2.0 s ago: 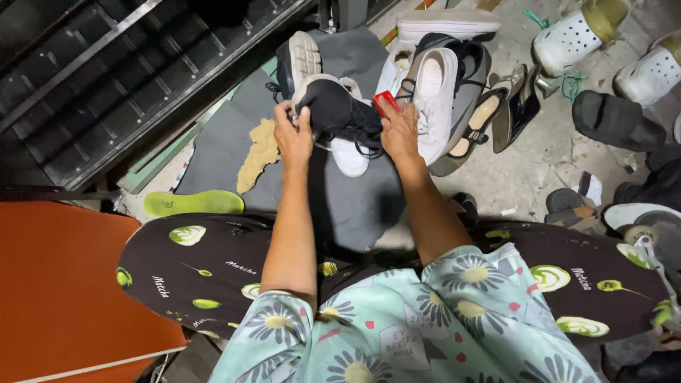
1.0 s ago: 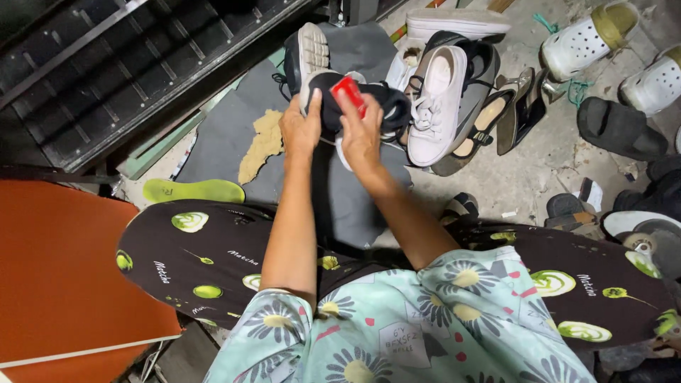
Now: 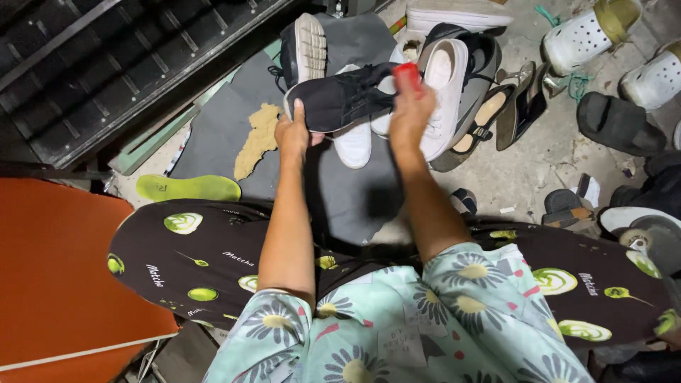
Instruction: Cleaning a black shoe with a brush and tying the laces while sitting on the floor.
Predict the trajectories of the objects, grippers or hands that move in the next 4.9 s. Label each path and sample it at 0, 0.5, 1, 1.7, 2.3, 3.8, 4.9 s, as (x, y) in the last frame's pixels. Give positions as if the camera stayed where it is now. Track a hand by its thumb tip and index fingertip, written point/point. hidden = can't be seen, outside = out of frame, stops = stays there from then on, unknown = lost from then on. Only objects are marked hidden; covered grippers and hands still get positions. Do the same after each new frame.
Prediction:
black sneaker with white sole: (343, 98) (340, 99) (345, 100) (336, 110) (343, 114) (342, 89) (358, 67)
small red shoe brush: (409, 80) (409, 77) (386, 78) (391, 84) (354, 97) (375, 88) (400, 72)
left hand: (296, 100)/(306, 108) (294, 102)/(302, 109) (299, 105)/(308, 115) (306, 118)/(270, 108) (340, 146)/(323, 96) (350, 137)/(313, 104) (357, 70)/(334, 44)
right hand: (392, 86)/(405, 82) (398, 87)/(406, 69) (376, 93)/(383, 74) (383, 105)/(384, 76) (360, 103)/(365, 83) (375, 109)/(379, 91) (396, 84)/(410, 54)

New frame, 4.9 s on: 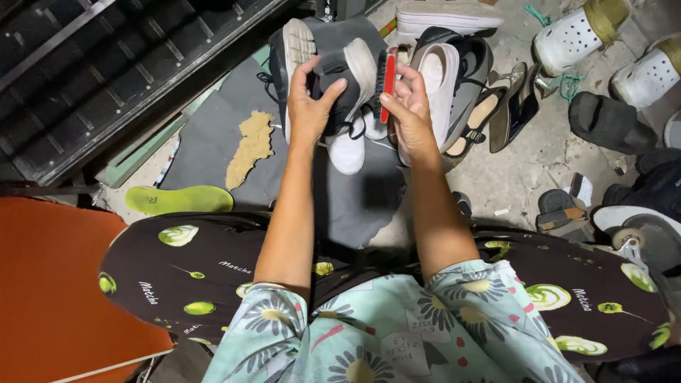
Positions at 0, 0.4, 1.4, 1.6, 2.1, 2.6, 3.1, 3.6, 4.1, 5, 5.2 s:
black sneaker with white sole: (345, 81) (341, 64) (332, 85) (334, 105) (349, 124) (337, 117) (313, 125) (313, 129) (319, 124) (315, 113) (312, 121)
small red shoe brush: (386, 85) (388, 71) (373, 72) (345, 70) (366, 104) (367, 99) (330, 88) (335, 93) (349, 88) (336, 94) (349, 122)
left hand: (343, 83)/(320, 58) (342, 81)/(316, 48) (314, 84)/(304, 58) (318, 91)/(321, 72) (340, 117)/(335, 100) (314, 102)/(307, 87) (276, 118)/(279, 100) (270, 127)/(273, 113) (283, 118)/(287, 106) (295, 104)/(287, 92) (292, 109)/(282, 97)
right hand: (382, 97)/(396, 67) (379, 90)/(398, 53) (366, 90)/(389, 52) (362, 89)/(356, 57) (375, 111)/(366, 93) (372, 111)/(367, 92) (341, 112)/(333, 94) (342, 115)/(335, 99) (354, 108)/(350, 89) (337, 116)/(336, 96) (352, 135)/(352, 118)

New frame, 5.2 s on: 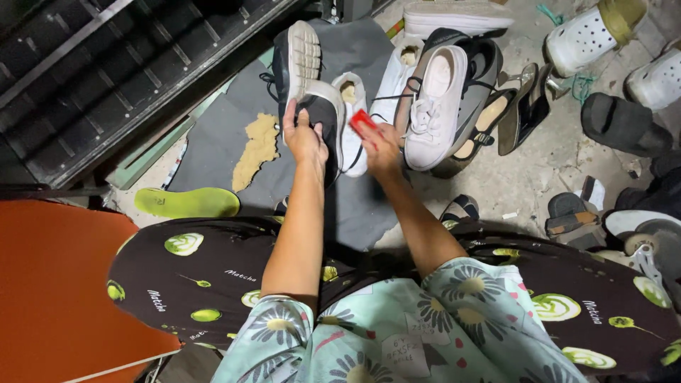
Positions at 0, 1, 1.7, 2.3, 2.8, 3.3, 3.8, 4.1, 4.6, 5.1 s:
black sneaker with white sole: (325, 122) (340, 109) (339, 110) (373, 101) (380, 107) (386, 105) (388, 111) (394, 110) (357, 108) (381, 111)
small red shoe brush: (365, 127) hidden (406, 155) stops
left hand: (305, 109)/(295, 97) (327, 91)/(326, 77) (316, 126)/(314, 126) (359, 117)/(347, 107) (362, 130)/(355, 118) (358, 114)/(343, 96) (359, 112)/(358, 116) (354, 79)/(361, 92) (340, 83)/(346, 92) (360, 83)/(370, 84)
right hand: (366, 137)/(366, 120) (351, 128)/(358, 107) (340, 136)/(361, 116) (377, 119)/(392, 100) (403, 115)/(408, 117) (408, 107)/(414, 100) (414, 114)/(415, 113) (434, 96)/(436, 92) (456, 76)/(462, 75) (506, 50)/(514, 50)

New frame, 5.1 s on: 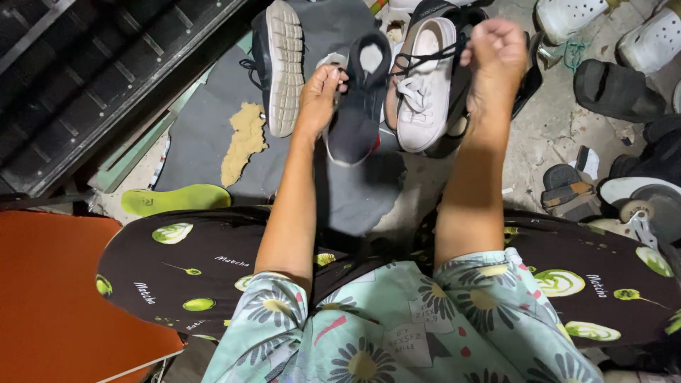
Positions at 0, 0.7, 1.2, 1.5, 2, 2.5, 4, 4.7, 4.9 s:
black sneaker with white sole: (359, 100) (356, 113) (356, 113) (353, 112) (364, 116) (356, 118) (361, 113) (354, 114) (354, 117)
left hand: (336, 73)/(346, 73) (336, 77)/(344, 83) (338, 80)/(344, 85) (343, 84)/(350, 87) (374, 111)/(364, 102) (350, 92)/(352, 105) (363, 87)/(359, 91) (346, 80)/(343, 86) (350, 84)/(347, 92)
right hand: (480, 27)/(488, 26) (378, 124)/(383, 104) (388, 126)/(387, 114) (394, 109)/(395, 108) (378, 87)/(378, 81) (368, 110)/(368, 96) (368, 98)/(374, 91) (371, 92)/(376, 83) (356, 97)/(361, 89)

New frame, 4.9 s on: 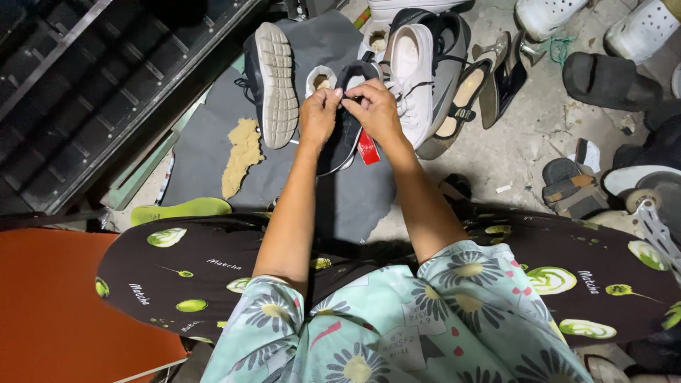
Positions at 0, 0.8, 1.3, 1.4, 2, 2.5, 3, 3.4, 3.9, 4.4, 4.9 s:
black sneaker with white sole: (345, 121) (346, 118) (342, 112) (343, 112) (338, 126) (341, 127) (342, 118) (343, 107) (341, 108) (344, 108) (347, 106)
left hand: (338, 90)/(336, 98) (343, 89)/(336, 99) (318, 82)/(320, 91) (322, 82)/(324, 90) (327, 98)/(326, 100) (312, 124)/(310, 123) (329, 138)/(316, 125) (332, 126)/(319, 120) (308, 119)/(301, 125) (341, 139)/(346, 134) (323, 114)/(322, 107)
right hand: (344, 102)/(348, 94) (347, 102)/(352, 99) (429, 62)/(430, 82) (409, 70)/(426, 60) (356, 101)/(360, 99) (383, 117)/(381, 117) (363, 122)/(363, 124) (359, 104)/(359, 106) (373, 106)/(373, 106) (349, 69)/(343, 53) (377, 92)/(377, 84)

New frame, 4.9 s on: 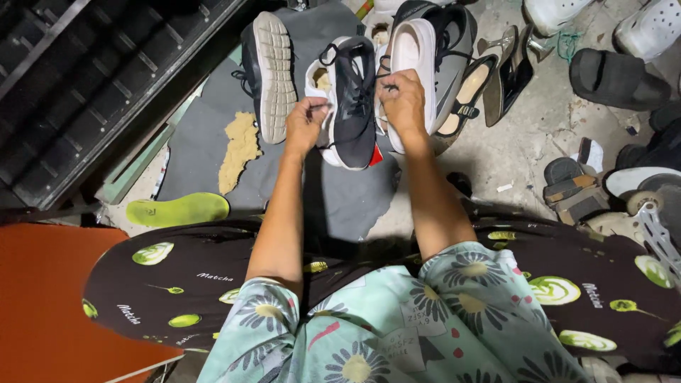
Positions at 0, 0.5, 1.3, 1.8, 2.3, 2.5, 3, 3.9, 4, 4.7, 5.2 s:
black sneaker with white sole: (352, 104) (357, 110) (349, 102) (346, 111) (346, 111) (343, 111) (331, 83) (331, 84) (331, 83) (342, 93) (340, 99)
left hand: (327, 111)/(326, 104) (356, 93)/(363, 78) (305, 91)/(302, 89) (306, 105)/(303, 102) (325, 121)/(320, 114) (334, 124)/(324, 117) (328, 115)/(315, 95) (289, 83)/(301, 85) (294, 81)/(304, 78) (357, 98)/(338, 71) (341, 88)/(334, 84)
right hand: (384, 91)/(384, 82) (371, 119)/(376, 111) (390, 88)/(387, 87) (410, 87)/(406, 77) (388, 94)/(384, 84) (362, 129)/(370, 105) (348, 111)/(353, 80) (363, 87)/(363, 82) (364, 84)/(363, 78) (358, 78)/(359, 63) (353, 78)/(354, 60)

